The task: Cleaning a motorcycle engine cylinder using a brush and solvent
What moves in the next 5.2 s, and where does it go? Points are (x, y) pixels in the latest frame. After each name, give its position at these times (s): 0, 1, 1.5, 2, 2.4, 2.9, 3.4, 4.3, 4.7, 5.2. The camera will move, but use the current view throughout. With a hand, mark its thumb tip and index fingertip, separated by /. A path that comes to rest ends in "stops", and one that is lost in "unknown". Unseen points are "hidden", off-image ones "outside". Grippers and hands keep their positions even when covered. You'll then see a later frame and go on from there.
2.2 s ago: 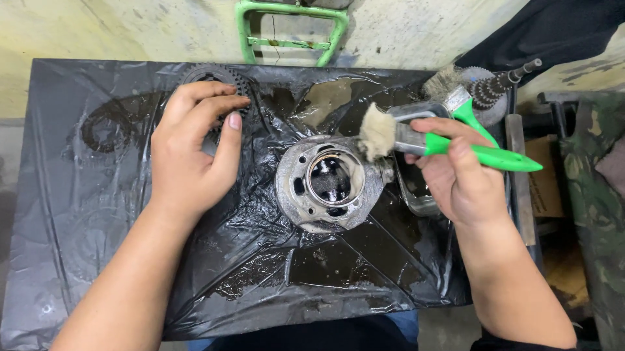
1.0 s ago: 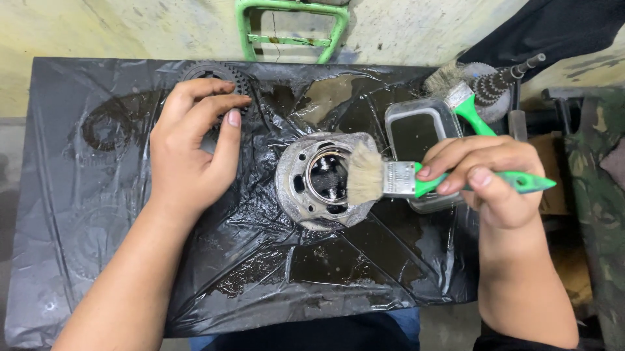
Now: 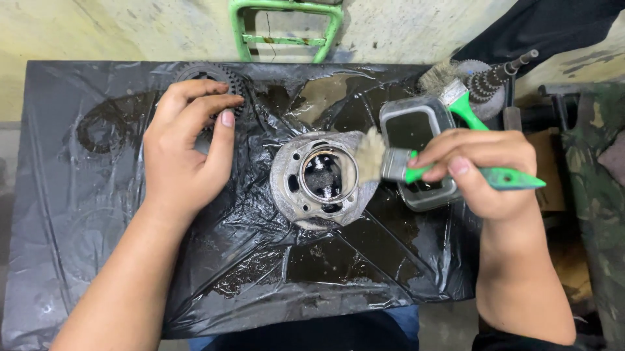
green-handled paintbrush with pale bristles: (435, 171) (431, 197) (383, 234) (376, 243) (390, 242) (406, 242) (439, 196) (433, 169) (439, 182) (435, 158)
right hand: (450, 158)/(426, 177) (447, 192)/(424, 211) (394, 243)/(374, 245) (384, 257)/(363, 252) (399, 261)/(378, 250) (421, 253)/(398, 248) (466, 186)/(441, 198) (442, 164)/(432, 175) (450, 173)/(441, 185) (445, 150)/(434, 160)

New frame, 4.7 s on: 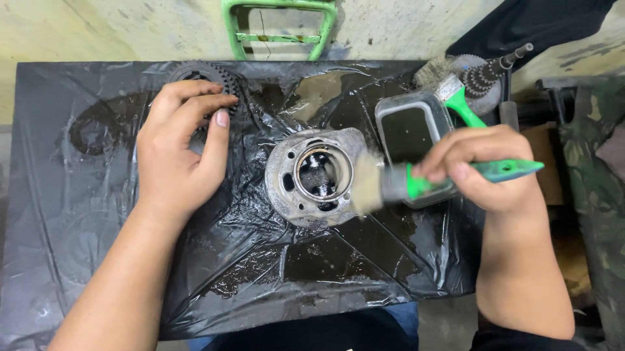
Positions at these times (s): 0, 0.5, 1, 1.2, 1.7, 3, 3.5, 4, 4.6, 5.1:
green-handled paintbrush with pale bristles: (435, 178) (431, 154) (430, 171) (421, 154) (427, 187) (426, 171) (415, 211) (401, 221) (399, 208) (389, 212)
right hand: (446, 169)/(437, 181) (440, 145)/(430, 156) (440, 164)/(430, 177) (428, 153)/(420, 159) (440, 177)/(429, 189) (436, 158)/(430, 174) (431, 203)/(411, 212) (415, 216)/(402, 225) (412, 201)/(402, 211) (401, 209)/(392, 216)

